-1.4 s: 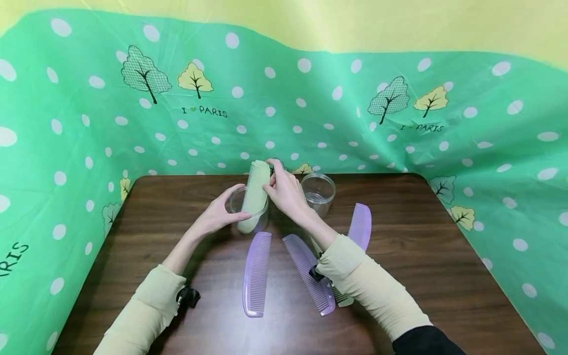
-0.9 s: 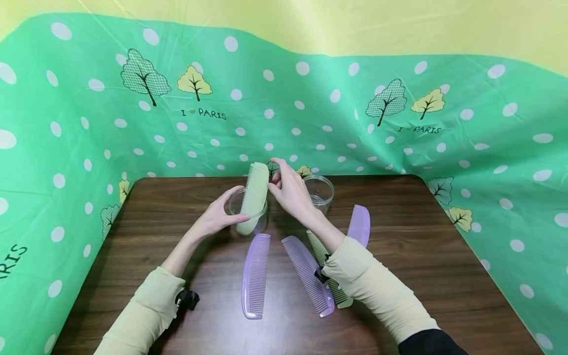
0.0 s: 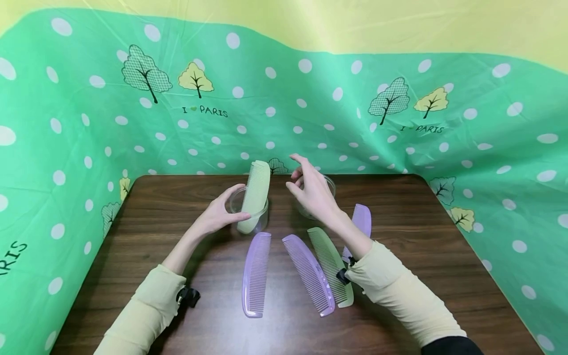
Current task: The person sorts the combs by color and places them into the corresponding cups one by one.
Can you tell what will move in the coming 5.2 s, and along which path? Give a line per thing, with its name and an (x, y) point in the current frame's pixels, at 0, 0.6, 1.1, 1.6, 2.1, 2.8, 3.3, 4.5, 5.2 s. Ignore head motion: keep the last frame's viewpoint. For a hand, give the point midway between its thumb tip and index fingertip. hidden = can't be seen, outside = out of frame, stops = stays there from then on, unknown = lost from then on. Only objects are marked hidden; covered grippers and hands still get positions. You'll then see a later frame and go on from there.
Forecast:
right hand: (297, 169) (314, 180) (324, 189) (329, 197) (333, 208) (333, 223) (333, 235) (332, 251) (333, 252)

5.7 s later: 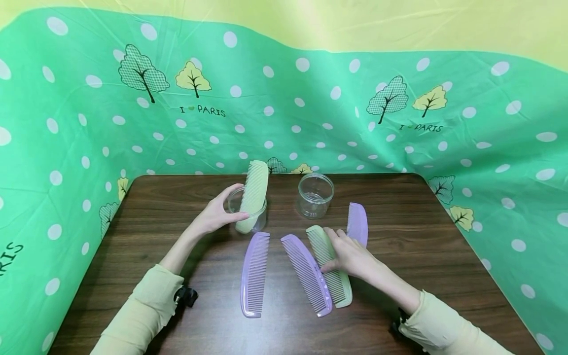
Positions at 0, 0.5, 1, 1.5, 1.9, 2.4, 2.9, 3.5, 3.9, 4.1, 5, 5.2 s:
light green comb: (330, 264) (331, 264) (332, 262) (332, 260) (328, 255) (325, 248) (317, 237) (308, 224) (301, 216) (298, 212) (280, 187) (275, 182)
right hand: (332, 251) (332, 247) (332, 242) (332, 241) (330, 238) (327, 232) (320, 220) (313, 209) (307, 201) (304, 197) (288, 174) (284, 168)

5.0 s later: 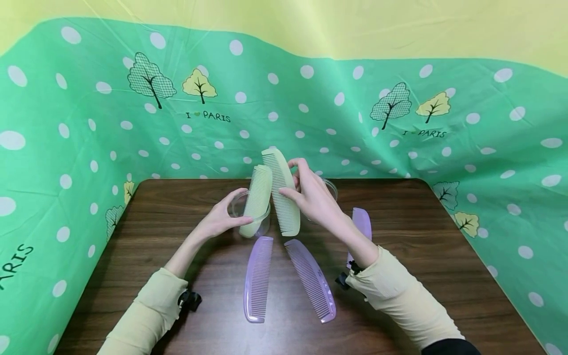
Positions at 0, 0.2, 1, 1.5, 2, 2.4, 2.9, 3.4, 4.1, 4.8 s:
light green comb: (284, 191) (279, 186) (267, 178) (263, 172) (259, 173) (254, 180) (250, 188) (247, 196) stops
right hand: (292, 178) (288, 173) (278, 161) (276, 156) (274, 157) (267, 164) (262, 175) (259, 185) stops

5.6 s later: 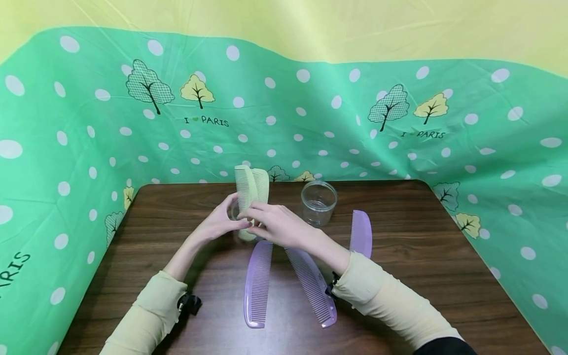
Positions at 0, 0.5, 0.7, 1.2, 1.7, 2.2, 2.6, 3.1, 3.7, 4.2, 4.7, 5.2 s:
right hand: (250, 227) (246, 247) (246, 254) (250, 271) (258, 283) (262, 287) (263, 287) (265, 286) (263, 284) (259, 280) (260, 283) (270, 278)

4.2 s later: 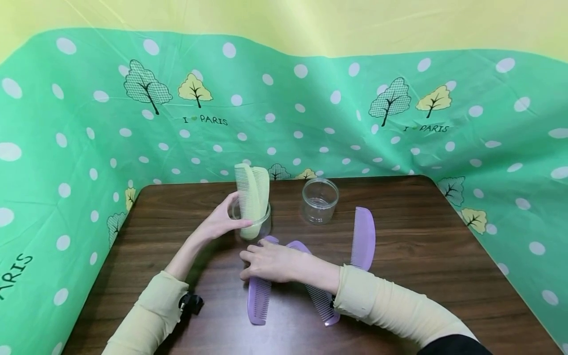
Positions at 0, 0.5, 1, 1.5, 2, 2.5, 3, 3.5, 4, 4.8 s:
purple comb: (261, 281) (262, 281) (262, 280) (260, 275) (265, 259) (274, 248) (293, 237) (317, 220) (330, 214) (350, 199)
left hand: (255, 206) (255, 206) (255, 206) (254, 206) (249, 200) (252, 186) (270, 182) (304, 179) (320, 180) (326, 186)
right hand: (260, 279) (261, 282) (271, 278) (273, 269) (284, 253) (292, 242) (312, 233) (338, 219) (351, 215) (372, 204)

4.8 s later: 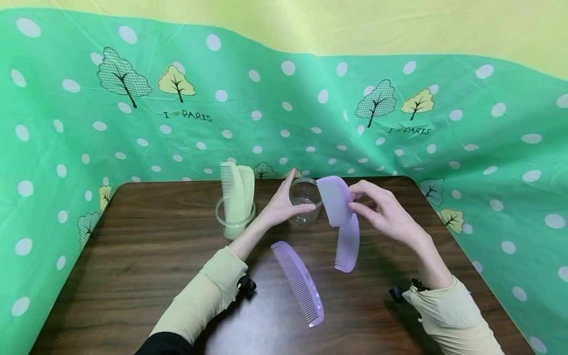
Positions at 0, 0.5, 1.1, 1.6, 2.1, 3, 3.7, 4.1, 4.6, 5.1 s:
purple comb: (336, 200) (339, 196) (339, 188) (339, 178) (332, 170) (315, 173) (308, 179) (303, 185) (298, 196) (297, 199)
clear plastic cup: (305, 200) (306, 201) (305, 201) (301, 205) (297, 209) (295, 215) (293, 218) stops
left hand: (313, 186) (314, 190) (314, 189) (311, 194) (308, 198) (305, 204) (303, 207) stops
right hand: (358, 204) (359, 200) (360, 192) (358, 183) (352, 173) (333, 175) (326, 179) (323, 184) (318, 192) (317, 197)

